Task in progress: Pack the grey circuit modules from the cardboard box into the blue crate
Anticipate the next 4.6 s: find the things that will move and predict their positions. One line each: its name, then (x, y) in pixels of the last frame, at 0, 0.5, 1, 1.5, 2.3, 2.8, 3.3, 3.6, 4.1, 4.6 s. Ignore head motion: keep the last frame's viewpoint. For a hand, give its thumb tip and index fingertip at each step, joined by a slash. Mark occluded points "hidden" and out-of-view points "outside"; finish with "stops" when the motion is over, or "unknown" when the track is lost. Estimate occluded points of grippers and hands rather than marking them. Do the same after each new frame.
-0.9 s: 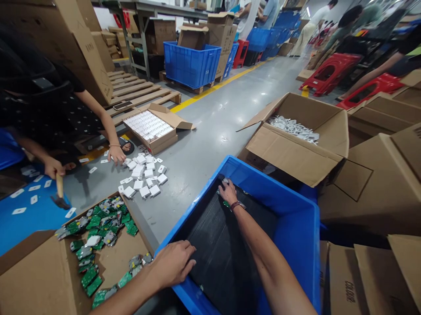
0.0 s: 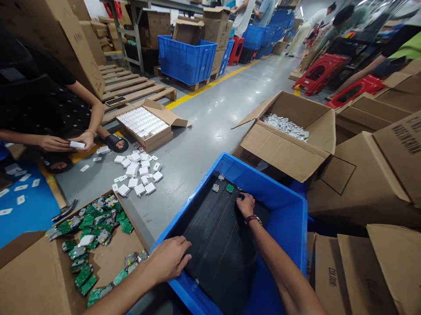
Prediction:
grey and green circuit module: (240, 197) (241, 198) (243, 199) (240, 191) (238, 189) (231, 186) stops
grey circuit module: (216, 187) (216, 187) (216, 187) (216, 187) (216, 187) (216, 187) (216, 187) (216, 187) (242, 194) (237, 189)
right hand: (238, 197)/(239, 191) (231, 188)/(231, 182) (238, 198)/(245, 194) (245, 190)/(245, 189) (238, 192)/(238, 187) (230, 187)/(232, 184) (222, 187)/(227, 182) (214, 189)/(217, 182) (242, 197)/(242, 193) (237, 191)/(237, 188)

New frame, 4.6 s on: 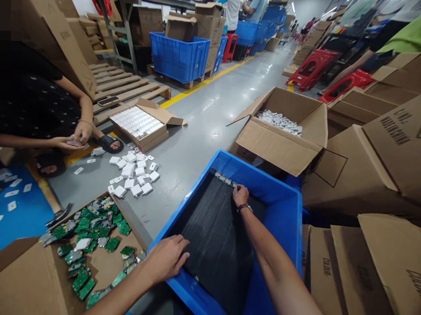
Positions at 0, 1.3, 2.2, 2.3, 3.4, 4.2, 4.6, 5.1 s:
handful of circuit modules: hidden (132, 255) (115, 280) (109, 281) (238, 210) (243, 199) (239, 197) (239, 197)
left hand: (187, 253)/(188, 249) (138, 264)/(139, 250) (113, 292)/(122, 272) (111, 290)/(118, 272) (187, 259)/(188, 251) (189, 253)/(191, 245) stops
right hand: (235, 187)/(234, 185) (163, 210)/(158, 210) (162, 211)/(157, 210) (159, 212)/(156, 211) (239, 199)/(240, 203) (247, 198)/(251, 195) (242, 196)/(246, 192) (247, 198)/(248, 188)

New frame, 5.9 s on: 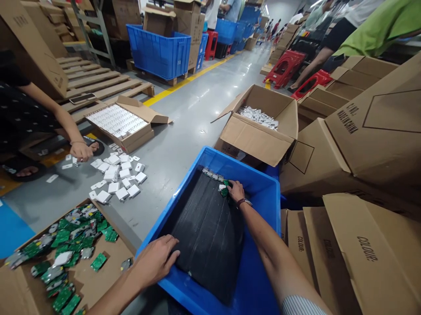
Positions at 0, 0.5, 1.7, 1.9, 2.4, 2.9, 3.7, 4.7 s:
white-topped circuit module: (222, 187) (222, 187) (222, 187) (221, 186) (212, 192) stops
right hand: (228, 186)/(227, 180) (228, 186)/(227, 180) (231, 183)/(232, 182) (221, 189)/(225, 184) (225, 188)/(225, 186) (223, 187)/(225, 179) (238, 193)/(240, 188) unknown

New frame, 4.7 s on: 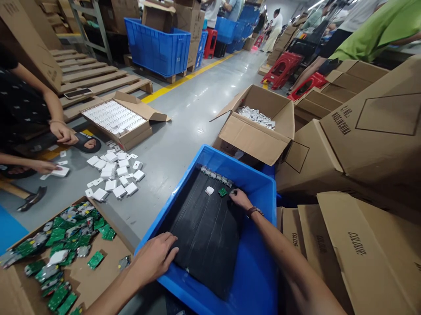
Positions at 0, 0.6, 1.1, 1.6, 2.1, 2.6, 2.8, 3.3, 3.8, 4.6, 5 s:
white-topped circuit module: (209, 190) (209, 190) (209, 190) (209, 190) (209, 190) (209, 190) (209, 190) (208, 189) (200, 177) (194, 175) (195, 172)
green and grey circuit module: (222, 192) (222, 192) (226, 192) (239, 195) (243, 196) (242, 193) stops

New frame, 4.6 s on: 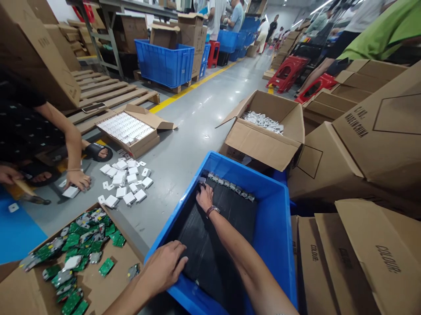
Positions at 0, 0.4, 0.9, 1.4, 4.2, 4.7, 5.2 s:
right hand: (199, 190)/(199, 183) (197, 188)/(200, 180) (183, 185)/(181, 177) (169, 189)/(169, 190) (168, 189)/(168, 190) (165, 188)/(163, 191) (142, 232)/(131, 234)

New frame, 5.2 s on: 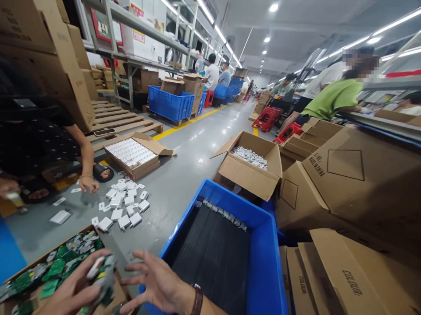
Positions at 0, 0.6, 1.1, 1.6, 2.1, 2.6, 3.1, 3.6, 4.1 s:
handful of circuit modules: hidden (199, 241) (195, 224) stops
grey circuit module: hidden hidden (205, 220) (211, 217) (204, 213) (203, 208) stops
right hand: (147, 249)/(133, 254) (203, 224)/(196, 227) (202, 215)/(205, 213) (208, 218)/(208, 213) (204, 215)/(205, 210) (207, 212)/(208, 208) (209, 217)/(211, 212) (204, 213)/(209, 208) (195, 220)/(197, 214)

